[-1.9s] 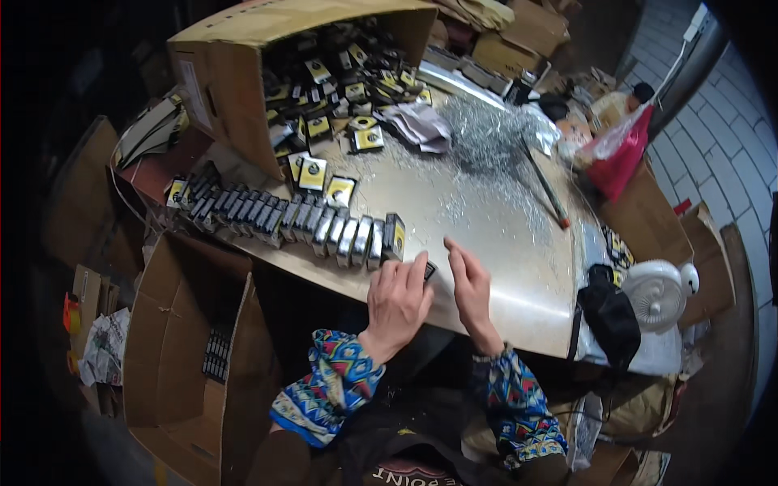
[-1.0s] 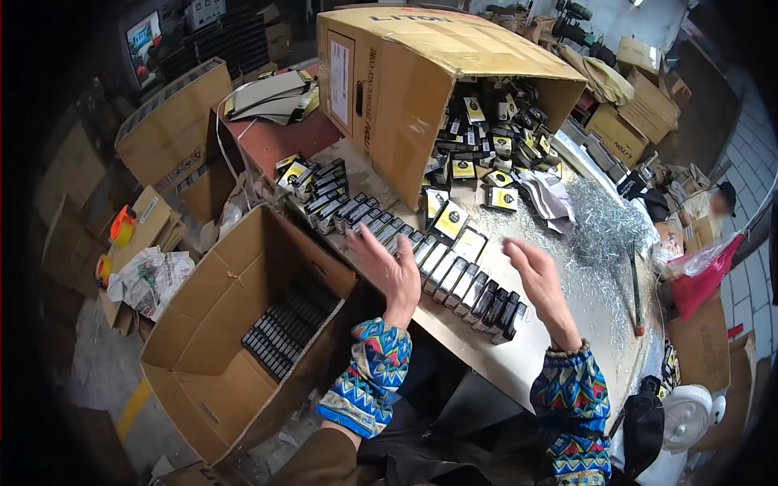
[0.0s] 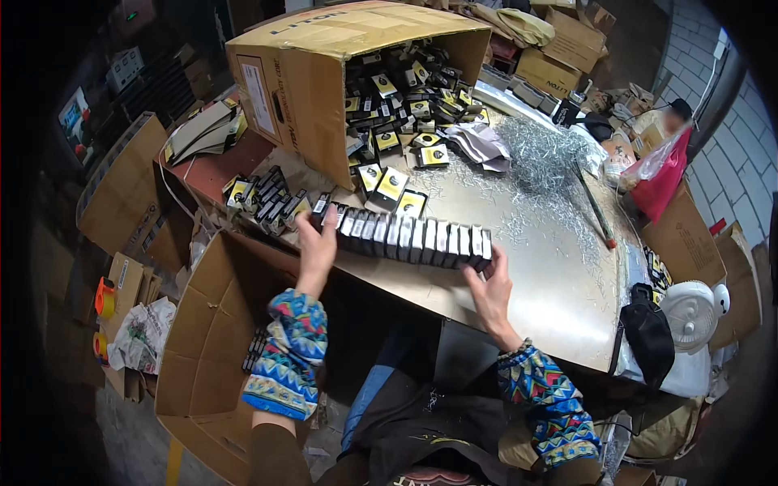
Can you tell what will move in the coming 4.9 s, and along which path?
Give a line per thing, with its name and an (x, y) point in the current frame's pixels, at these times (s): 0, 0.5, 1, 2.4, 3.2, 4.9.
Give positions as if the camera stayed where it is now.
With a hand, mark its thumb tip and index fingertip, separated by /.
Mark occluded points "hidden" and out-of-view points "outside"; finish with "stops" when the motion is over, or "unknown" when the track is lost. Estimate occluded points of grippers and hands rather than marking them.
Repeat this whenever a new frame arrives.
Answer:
row of small black boxes: (401, 237) (267, 277) (269, 381) (263, 346) (263, 346) hidden
small black and yellow box: (485, 249) (305, 249) (294, 363) hidden hidden hidden
small black and yellow box: (370, 179) (370, 179) (370, 179) (370, 179) (370, 179) (401, 366)
left hand: (338, 209)/(316, 209) (205, 311)/(206, 314) (233, 375)/(233, 389) (369, 382)/(367, 372) (271, 309)/(268, 293) (391, 348)/(398, 346)
right hand: (462, 265)/(481, 248) (306, 277)/(315, 237) (307, 368)/(300, 363) (253, 363)/(253, 355) (432, 371)/(429, 361) (471, 253)/(471, 237)

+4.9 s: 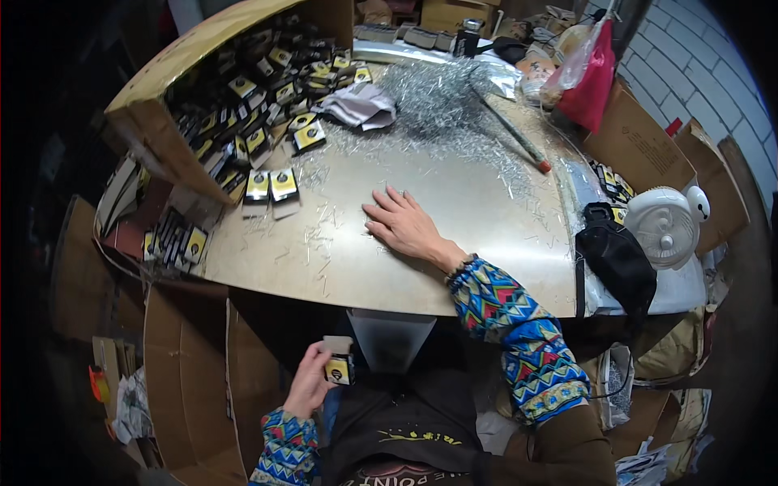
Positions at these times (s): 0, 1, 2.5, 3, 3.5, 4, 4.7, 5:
small black and yellow box: (338, 364) (387, 382) (374, 372) (375, 362) (378, 361) (383, 364) (376, 359) (243, 256)
left hand: (327, 347)/(334, 342) (397, 386)/(386, 371) (402, 379)/(374, 350) (402, 371)/(363, 337) (404, 370)/(368, 335) (401, 368)/(379, 339) (396, 364)/(376, 340) (268, 269)/(243, 240)
right hand: (374, 225)/(372, 206) (409, 354)/(394, 343) (389, 377)/(391, 354) (391, 368)/(400, 333) (394, 365)/(395, 347) (397, 364)/(395, 346) (392, 360)/(387, 352) (349, 291)/(341, 277)

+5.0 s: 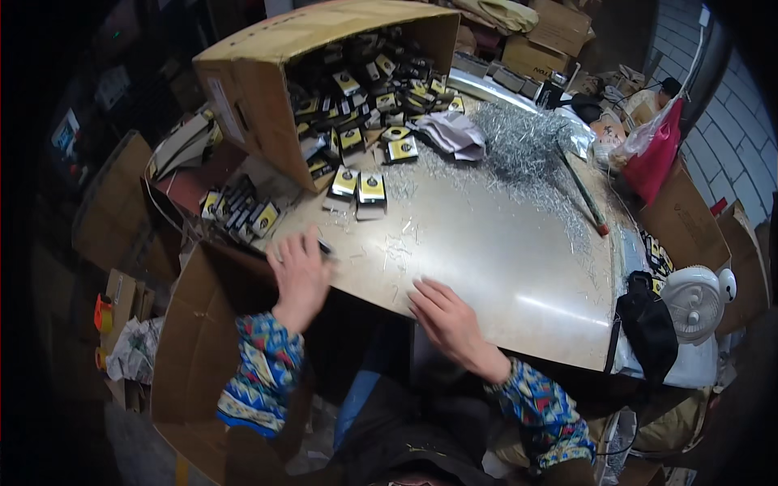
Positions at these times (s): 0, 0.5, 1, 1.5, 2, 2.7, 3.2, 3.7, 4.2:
small black and yellow box: (319, 247) (297, 226) (278, 207) stops
small black and yellow box: (371, 190) (381, 197) (389, 230) (368, 357) (417, 404) (416, 405) (424, 389) (432, 367) (431, 363)
left hand: (336, 266)/(320, 232) (367, 206)/(392, 189) (404, 225)/(389, 208) (352, 337)/(363, 334) (415, 393)/(417, 386) (428, 415)/(408, 382) (427, 407)/(412, 365) (440, 381)/(425, 343) (443, 374)/(424, 331)
right hand: (414, 306)/(411, 291) (422, 211)/(423, 193) (535, 255)/(537, 238) (464, 289)/(463, 263) (435, 284)/(438, 257) (426, 407)/(420, 389) (446, 380)/(445, 374) (453, 370)/(454, 353) (450, 364)/(452, 349)

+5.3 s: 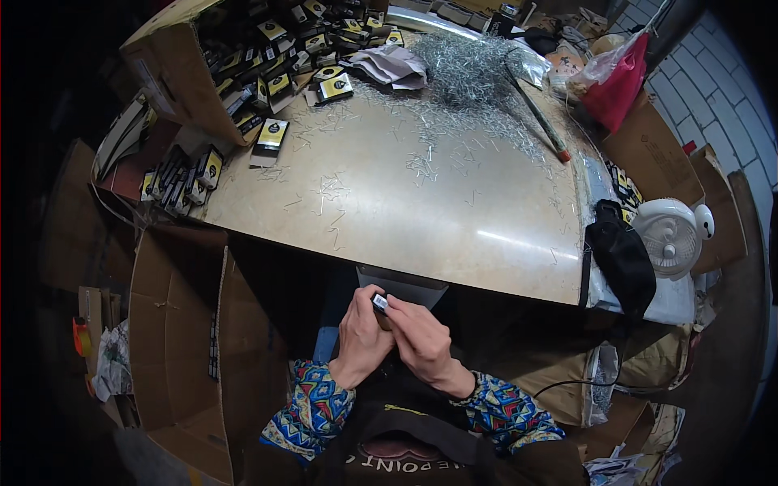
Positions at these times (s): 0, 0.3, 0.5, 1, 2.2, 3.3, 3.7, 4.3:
small black and yellow box: (383, 310) (449, 239) (373, 216) hidden (213, 177) stops
small black and yellow box: (271, 136) (271, 136) (271, 136) (282, 137) (318, 307) (383, 359) (383, 363) (378, 354)
left hand: (393, 319)/(378, 285) (400, 281)/(375, 238) (360, 226)/(352, 201) (273, 152)/(294, 140) (300, 284)/(313, 279) (382, 344)/(383, 335) (382, 351)/(380, 339) (386, 370)/(370, 340)
right hand: (394, 316)/(391, 305) (469, 247)/(468, 232) (415, 231)/(414, 209) (362, 125)/(373, 107) (432, 177)/(437, 156) (387, 217)/(386, 193) (397, 303)/(392, 269) (385, 375)/(371, 359)

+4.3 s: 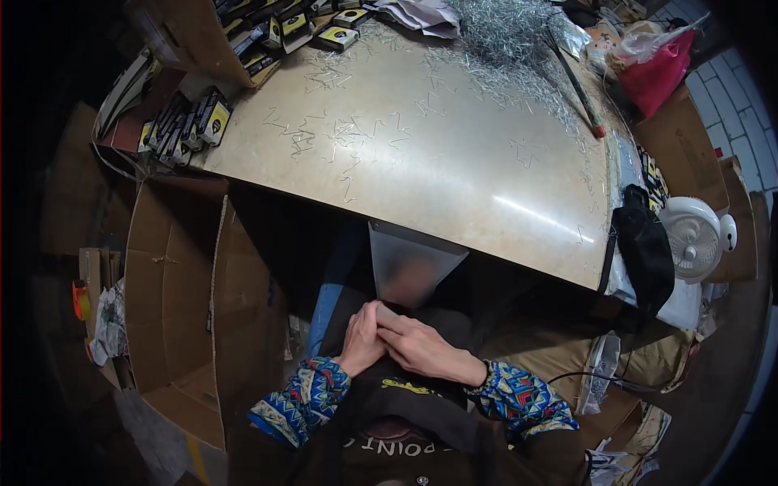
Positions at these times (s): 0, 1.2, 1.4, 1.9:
small black and yellow box: (385, 317) (400, 263) stops
left hand: (391, 334)/(377, 301) (423, 278)/(389, 227) (426, 278)/(390, 224) (424, 276)/(395, 236)
right hand: (390, 341)/(377, 323) (439, 267)/(441, 244) (433, 268)/(432, 255) (415, 272)/(412, 251)

